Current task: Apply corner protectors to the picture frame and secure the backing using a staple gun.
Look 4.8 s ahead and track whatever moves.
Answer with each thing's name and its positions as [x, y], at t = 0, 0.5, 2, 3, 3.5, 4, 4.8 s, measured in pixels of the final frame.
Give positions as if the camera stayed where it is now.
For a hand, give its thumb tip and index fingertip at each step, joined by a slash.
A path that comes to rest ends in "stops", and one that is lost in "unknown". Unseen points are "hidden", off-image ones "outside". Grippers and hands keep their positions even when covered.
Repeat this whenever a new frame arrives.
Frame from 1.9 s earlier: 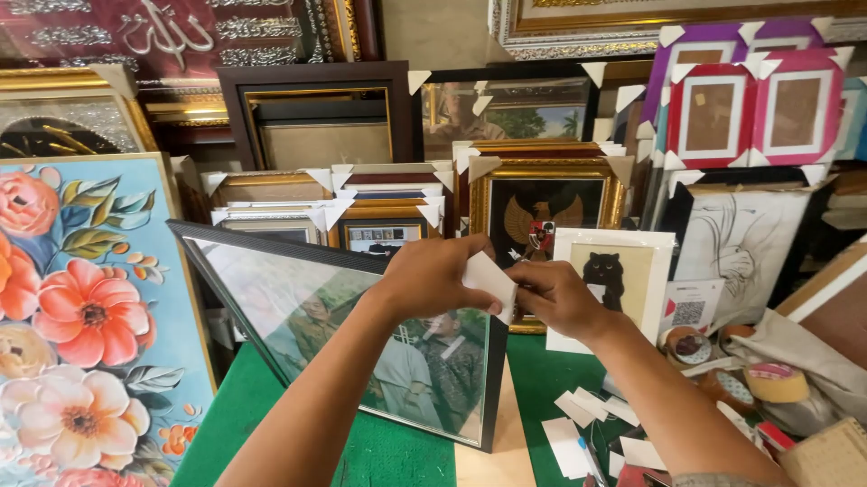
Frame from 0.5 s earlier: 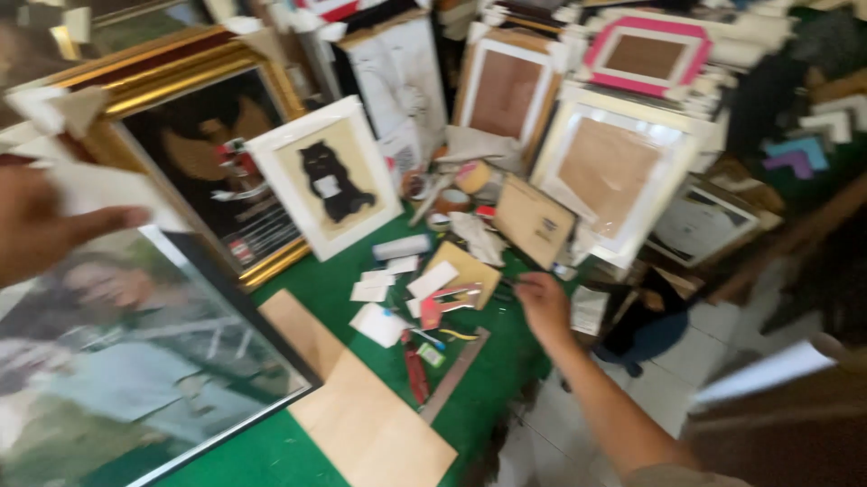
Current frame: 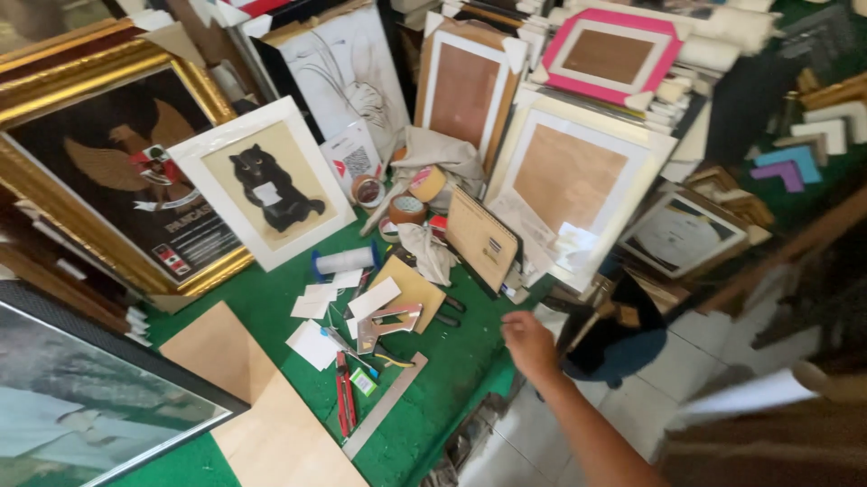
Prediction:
metal staple gun: [389, 325] [388, 325] outside [262, 422] stops
right hand: [508, 328]/[508, 321] [384, 366]/[387, 319] outside outside outside outside outside

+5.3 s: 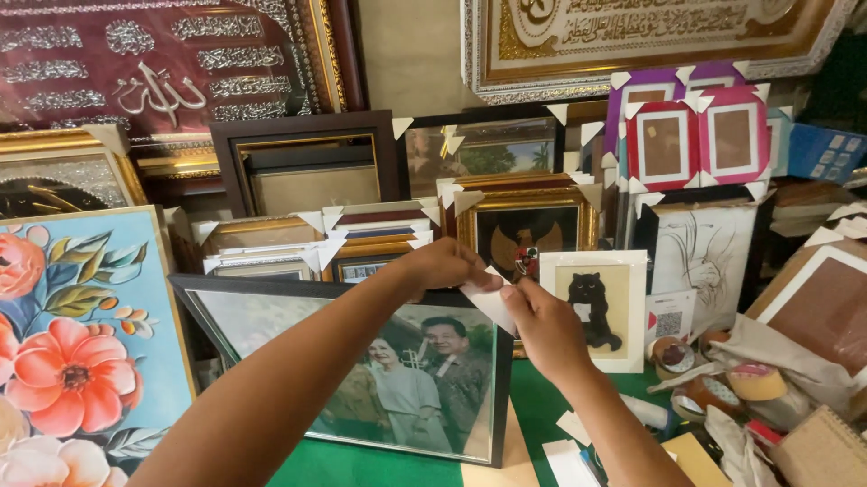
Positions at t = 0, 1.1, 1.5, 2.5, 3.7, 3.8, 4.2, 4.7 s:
black framed family photo: [373, 368] [403, 352] [409, 370] [389, 455] [391, 462] [398, 454] [412, 375] [397, 332]
metal staple gun: hidden hidden outside [531, 481] [502, 443] [497, 434] [533, 427] [576, 463]
white cardboard corner protector: [490, 300] [519, 287] [510, 351] outside outside outside [495, 368] [511, 282]
left hand: [495, 282]/[490, 284] [527, 298]/[500, 287] [511, 344]/[486, 336] outside outside outside [472, 339]/[475, 361] [490, 241]/[481, 269]
right hand: [506, 294]/[507, 301] [517, 302]/[503, 280] outside [464, 437]/[477, 485] [492, 420]/[466, 449] [491, 421]/[459, 443] [525, 444]/[523, 438] [519, 407]/[532, 404]

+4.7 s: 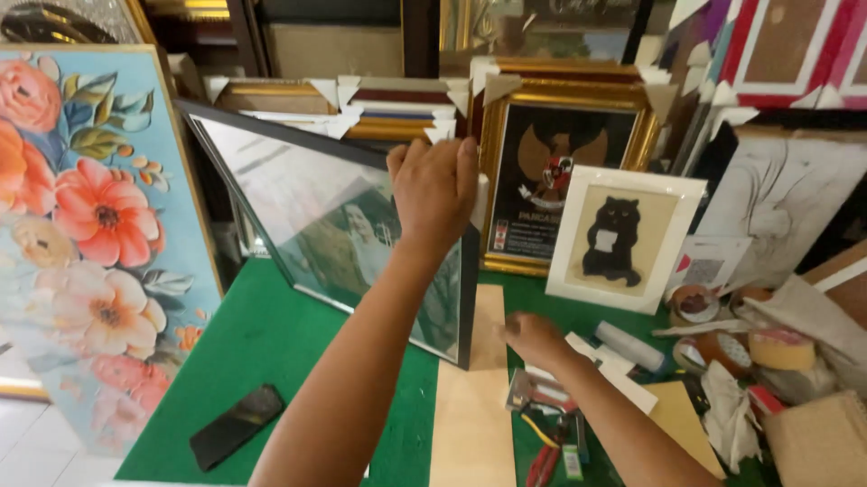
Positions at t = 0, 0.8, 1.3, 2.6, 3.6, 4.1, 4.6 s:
black framed family photo: [345, 237] [341, 240] [374, 195] [353, 249] [342, 252] [300, 273] [297, 284]
white cardboard corner protector: [480, 200] [505, 189] [635, 250] [455, 374] stops
white cardboard corner protector: hidden hidden hidden hidden [561, 361] [534, 232] [475, 203]
left hand: [471, 146]/[459, 180] [200, 196]/[197, 199] [256, 31]/[277, 89] [416, 151]/[377, 179] [415, 165]/[384, 184] [430, 173]/[405, 193] [466, 215]/[452, 193]
right hand: [493, 334]/[511, 334] [497, 202]/[498, 192] [630, 246]/[636, 245] [625, 413]/[622, 386] [548, 362]/[553, 351] [550, 235]/[555, 227] [496, 215]/[494, 211]

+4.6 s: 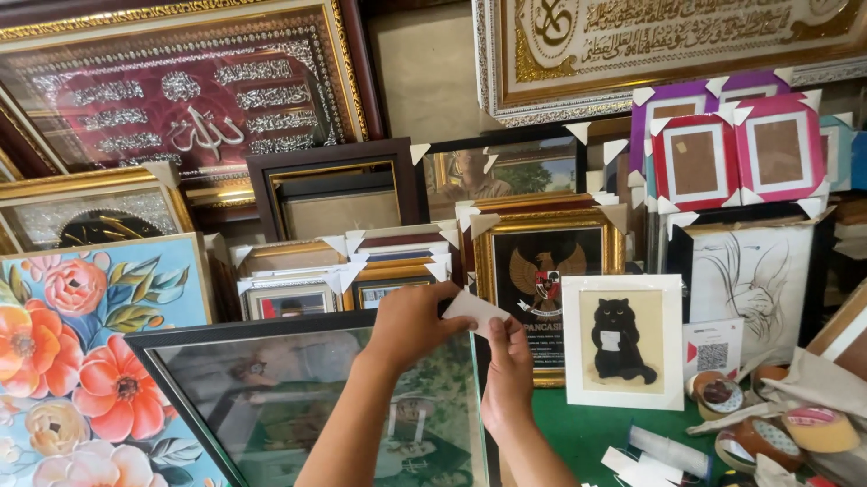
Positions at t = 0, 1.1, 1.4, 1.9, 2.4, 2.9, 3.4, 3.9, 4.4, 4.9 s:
black framed family photo: [325, 413] [318, 399] [328, 412] [340, 385] [331, 417] outside outside outside [378, 438] [333, 421]
metal staple gun: hidden hidden hidden outside [571, 458] [576, 476] outside [543, 462] outside outside
white cardboard corner protector: [477, 313] [473, 313] [470, 310] [469, 294] [467, 327] outside outside outside [492, 382] [474, 326]
left hand: [471, 325]/[455, 307] [478, 318]/[463, 305] [477, 320]/[470, 304] [469, 304]/[455, 297] [465, 339]/[452, 325] outside outside outside [482, 390]/[470, 369] [477, 315]/[458, 325]
right hand: [497, 321]/[494, 317] [484, 329]/[489, 312] [487, 332]/[498, 323] outside [558, 447]/[563, 460] [560, 448]/[549, 482] outside [567, 447]/[507, 463] outside [489, 354]/[490, 305]

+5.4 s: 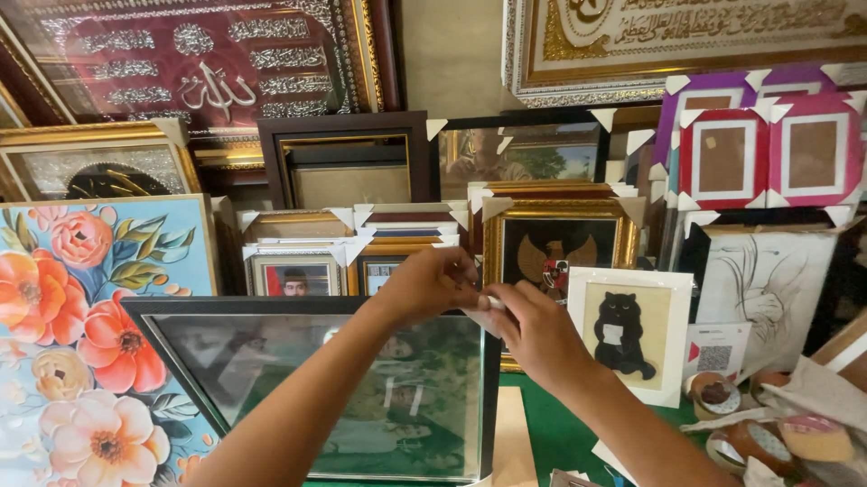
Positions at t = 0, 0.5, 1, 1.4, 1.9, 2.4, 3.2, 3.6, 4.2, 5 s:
black framed family photo: [332, 392] [328, 395] [343, 387] [348, 415] outside outside outside [355, 417] [325, 384] [306, 338]
metal staple gun: [569, 480] [569, 480] [569, 480] outside outside outside [558, 455] outside hidden hidden
white cardboard corner protector: [484, 311] [491, 316] [495, 328] [496, 366] outside outside outside [508, 329] [461, 283] [496, 448]
left hand: [480, 305]/[473, 289] [469, 310]/[477, 299] [468, 319]/[470, 306] [466, 359]/[470, 342] outside outside outside/[519, 479] [494, 320]/[484, 304] [235, 313]/[194, 306] [379, 216]/[336, 220]
right hand: [485, 311]/[484, 293] [476, 335]/[480, 304] [538, 448]/[544, 419] outside [552, 420]/[517, 437] outside [555, 456]/[531, 448] [548, 457]/[552, 445] [480, 281]/[480, 260] [497, 314]/[508, 286]

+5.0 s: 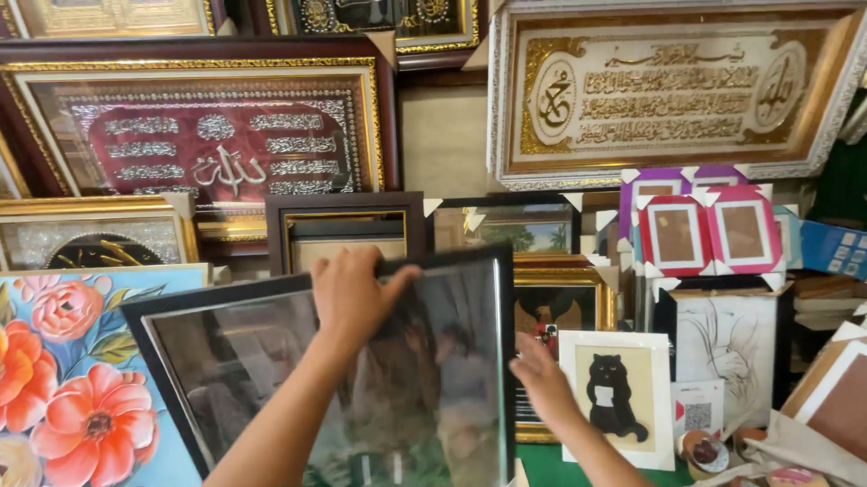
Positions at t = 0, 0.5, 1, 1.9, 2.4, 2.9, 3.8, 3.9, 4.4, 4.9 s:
black framed family photo: [345, 386] [359, 447] [378, 414] [375, 415] [381, 406] [389, 409] [386, 404] [383, 419] [391, 426] [377, 430]
white cardboard corner protector: hidden hidden outside outside outside outside [641, 449] [608, 413] [516, 356] [509, 350]
left hand: [414, 271]/[374, 276] [430, 347]/[396, 341] [486, 335]/[449, 336] [484, 341]/[448, 341] [479, 340]/[447, 338] [480, 336]/[447, 339] [488, 334]/[453, 333] [489, 332]/[454, 336] [522, 333]/[492, 354] [514, 354]/[491, 341]
right hand: [512, 362]/[517, 338] [504, 407]/[505, 393] outside outside outside outside [643, 460]/[639, 454] [616, 427]/[616, 419] [530, 367]/[528, 336] [526, 362]/[533, 353]

